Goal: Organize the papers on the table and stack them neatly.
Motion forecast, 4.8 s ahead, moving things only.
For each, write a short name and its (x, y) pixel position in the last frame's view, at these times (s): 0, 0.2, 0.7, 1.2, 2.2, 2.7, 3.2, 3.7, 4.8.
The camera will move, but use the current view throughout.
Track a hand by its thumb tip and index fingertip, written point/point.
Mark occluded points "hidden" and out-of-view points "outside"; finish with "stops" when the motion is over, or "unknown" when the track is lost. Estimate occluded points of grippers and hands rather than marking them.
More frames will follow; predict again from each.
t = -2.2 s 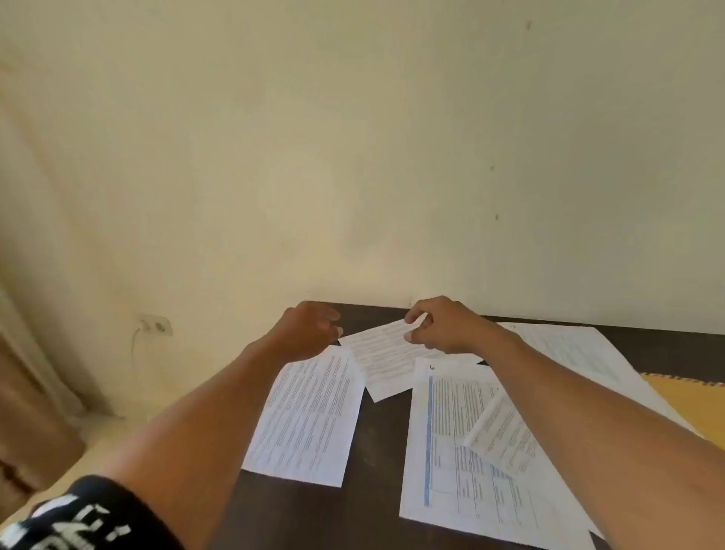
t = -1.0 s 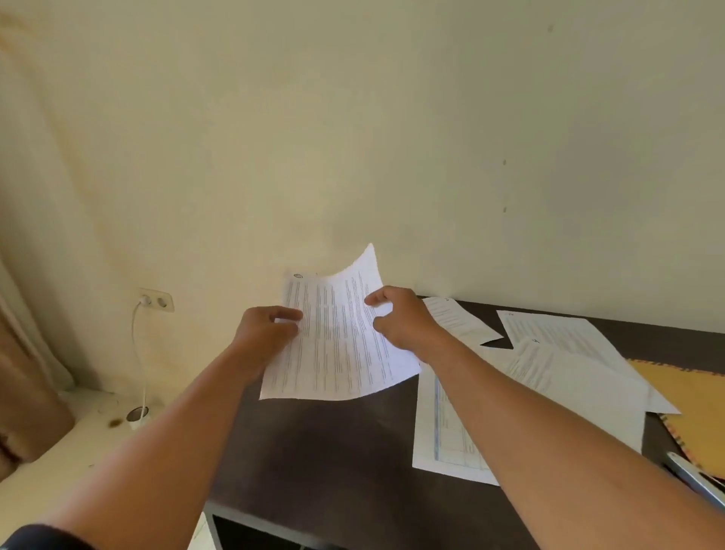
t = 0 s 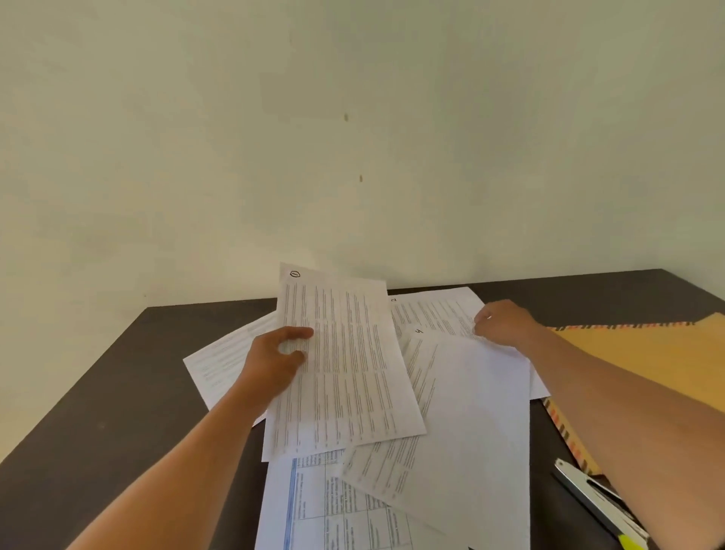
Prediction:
printed sheet marked 1 (top of the paper stack): (338, 365) (338, 361) (340, 364) (320, 329) (229, 348) (143, 439) (170, 424) (191, 389) (183, 324)
printed sheet marked 2: (453, 320) (449, 318) (444, 310) (447, 290) (333, 288) hidden hidden hidden hidden
printed sheet marked 3: (229, 363) (229, 363) (229, 363) (229, 363) (229, 363) (229, 363) (229, 363) (229, 363) (230, 248)
printed sheet marked 4: (453, 437) (453, 437) (453, 437) (453, 437) (453, 437) (453, 437) (453, 437) (376, 405) (398, 407)
left hand: (304, 351)/(314, 333) (304, 349)/(315, 332) (306, 350)/(313, 327) (292, 310)/(295, 280) (183, 321)/(182, 295) (96, 417)/(96, 395) (130, 409)/(134, 388) (155, 373)/(158, 352) (148, 306)/(152, 284)
right hand: (481, 330)/(480, 333) (474, 336)/(483, 335) (472, 335)/(478, 323) (482, 270)/(461, 261) (317, 264)/(286, 223) (215, 360)/(196, 301) (257, 350)/(248, 345) (353, 331)/(356, 327) (270, 241)/(271, 220)

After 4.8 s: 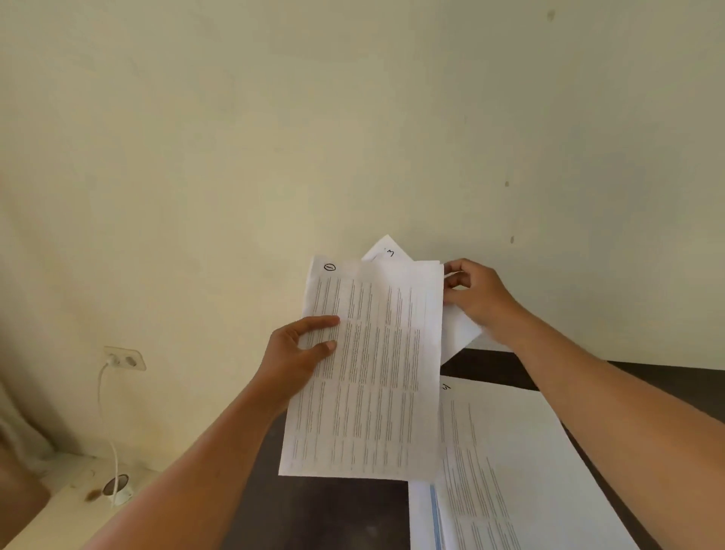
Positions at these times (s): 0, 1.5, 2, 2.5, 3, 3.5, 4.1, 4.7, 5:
printed sheet marked 1 (top of the paper stack): (368, 363) (414, 429) (410, 469) (434, 485) (464, 418) (453, 443) (414, 530) (375, 523) (387, 525)
printed sheet marked 3: (436, 306) outside outside outside outside outside outside hidden hidden
printed sheet marked 4: (515, 471) (515, 471) (540, 493) (542, 501) (513, 420) (485, 339) (293, 426) (267, 428) hidden
printed sheet with blue table: (428, 516) (428, 516) (428, 516) (428, 516) (428, 516) (428, 516) outside (509, 538) (518, 521)
left hand: (336, 341)/(341, 322) (372, 393)/(376, 374) (381, 436)/(385, 411) (401, 445)/(401, 414) (409, 396)/(407, 367) (410, 439)/(412, 411) (372, 502)/(377, 480) (321, 495)/(326, 480) (340, 491)/(338, 466)
right hand: (435, 296)/(437, 276) (471, 368)/(460, 363) (559, 479)/(568, 449) (571, 484)/(552, 472) (535, 411)/(519, 401) (508, 399)/(496, 396) (554, 504)/(559, 485) (527, 486)/(521, 461) (516, 469)/(518, 446)

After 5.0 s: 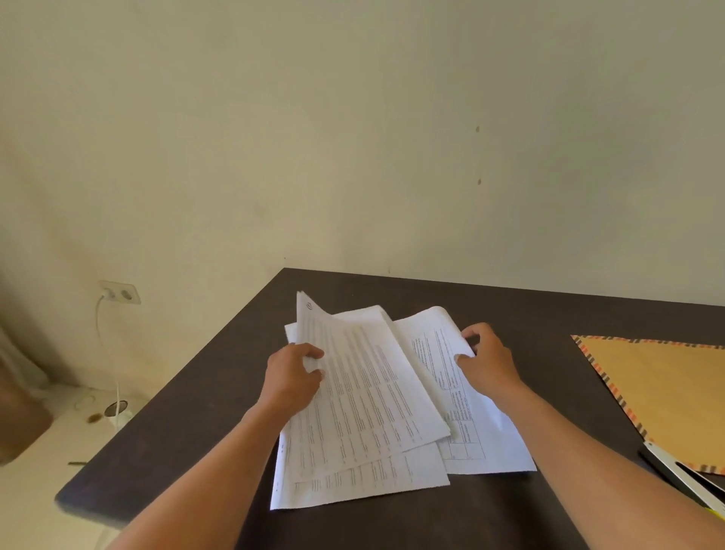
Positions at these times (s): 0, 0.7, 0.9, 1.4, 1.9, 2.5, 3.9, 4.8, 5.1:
printed sheet marked 1 (top of the paper stack): (357, 391) (385, 388) (386, 358) (418, 261) (451, 319) (445, 298) (453, 300) (456, 296) (457, 307)
left hand: (320, 367)/(320, 352) (346, 348)/(335, 331) (343, 331)/(322, 315) (391, 260)/(381, 246) (402, 290)/(406, 281) (400, 287)/(408, 269) (420, 250)/(419, 241) (405, 227)/(404, 225) (392, 221)/(391, 241)
right hand: (459, 354)/(463, 338) (421, 363)/(432, 331) (431, 328)/(442, 298) (486, 261)/(489, 247) (489, 297)/(485, 295) (491, 286)/(486, 277) (468, 198)/(472, 146) (424, 198)/(393, 182) (447, 199)/(433, 196)

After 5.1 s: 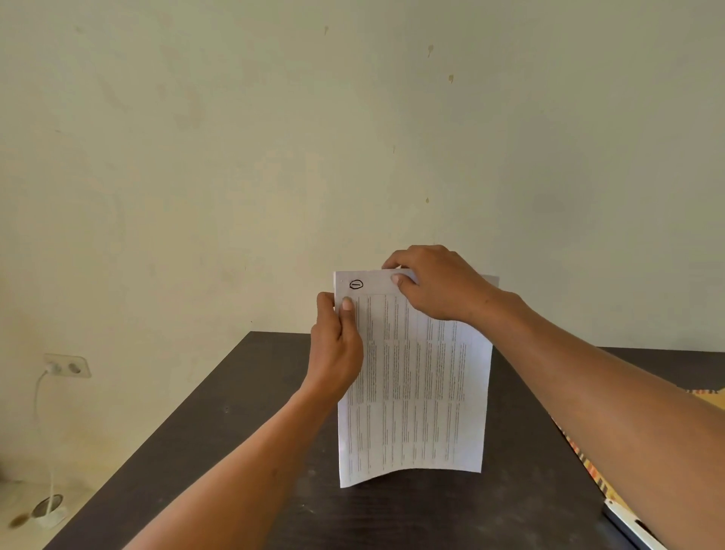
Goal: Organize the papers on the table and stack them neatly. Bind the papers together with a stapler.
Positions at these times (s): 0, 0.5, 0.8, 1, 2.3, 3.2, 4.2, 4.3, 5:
printed sheet marked 1 (top of the paper stack): (413, 374) (407, 368) (411, 371) (410, 373) (418, 375) (435, 474) (466, 456) stops
brown envelope with striped edges: (617, 471) (617, 471) (617, 471) (617, 471) (617, 471) (617, 471) outside (724, 453) outside
left hand: (347, 294)/(348, 312) (347, 294)/(349, 306) (342, 297)/(342, 306) (337, 300)/(331, 299) (359, 353)/(359, 337) (374, 443)/(372, 419) (560, 438)/(557, 415) (586, 457)/(584, 435) (603, 461)/(588, 456)
right hand: (396, 272)/(385, 268) (410, 272)/(404, 274) (425, 260)/(437, 241) (441, 305)/(457, 282) (464, 356)/(451, 346) (472, 448)/(461, 431) (703, 480)/(700, 466) (714, 491)/(709, 476) (649, 464)/(676, 456)

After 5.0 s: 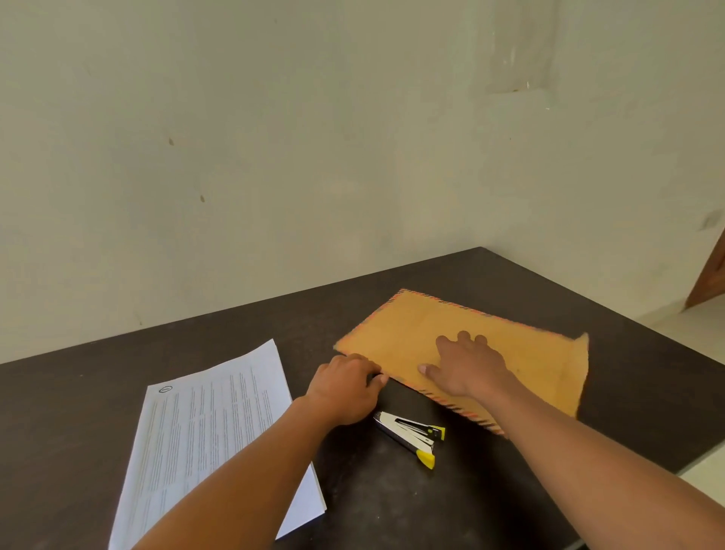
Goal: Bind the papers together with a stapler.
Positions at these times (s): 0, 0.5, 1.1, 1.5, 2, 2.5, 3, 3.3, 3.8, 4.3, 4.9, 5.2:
printed sheet marked 1 (top of the paper stack): (213, 437) (213, 437) (213, 437) (213, 437) (191, 470) (192, 476) (136, 394) (101, 346) (117, 347) (118, 346) (105, 403) (91, 414)
brown envelope with striped edges: (470, 357) (432, 382) (408, 389) (373, 391) stops
stapler with yellow tips: (409, 438) (409, 438) (409, 438) (409, 438) (409, 438) (409, 438) (409, 438) (409, 438) (409, 438) (409, 438) (345, 469) (327, 442)
left hand: (384, 376)/(379, 373) (385, 384)/(370, 365) (359, 389)/(346, 365) (247, 378)/(232, 360) (169, 436)/(153, 430) (173, 439)/(151, 427) (118, 329)/(134, 327) (86, 288)/(103, 283) (107, 296)/(112, 303) (83, 273)/(102, 287) (61, 280)/(56, 271) (70, 290)/(90, 275)
right hand: (419, 362)/(440, 347) (407, 393)/(404, 363) (383, 398)/(382, 367) (288, 375)/(309, 382) (269, 399)/(275, 392) (257, 396)/(264, 386) (227, 328)/(245, 299) (251, 287)/(251, 273) (275, 305)/(272, 293) (266, 308)/(262, 295) (319, 467)/(357, 422) (316, 433)/(331, 416)

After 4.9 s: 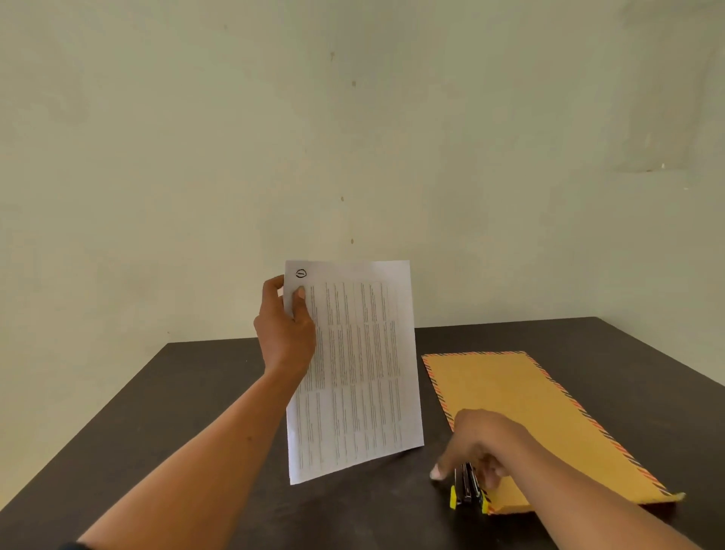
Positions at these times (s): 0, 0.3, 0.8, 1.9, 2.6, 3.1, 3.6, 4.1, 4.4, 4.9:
printed sheet marked 1 (top of the paper stack): (353, 365) (355, 367) (351, 338) (333, 341) (317, 431) (321, 439) (315, 409) (377, 359) (414, 336) (539, 360)
stapler with yellow tips: (467, 482) (454, 453) (376, 210) (336, 238) (417, 398) (420, 419) stops
left hand: (296, 287)/(293, 281) (300, 295)/(312, 287) (318, 274)/(328, 263) (332, 268)/(326, 264) (260, 367)/(263, 360) (269, 375)/(273, 369) (272, 336)/(273, 334) (326, 349)/(332, 334) (359, 340)/(353, 324) (473, 371)/(468, 356)
right hand: (439, 478)/(470, 451) (439, 446)/(449, 438) (373, 209)/(374, 204) (333, 237)/(332, 236) (401, 393)/(419, 392) (379, 368)/(396, 377) (357, 370)/(369, 349) (428, 347)/(426, 343) (485, 340)/(481, 331) (581, 383)/(567, 359)

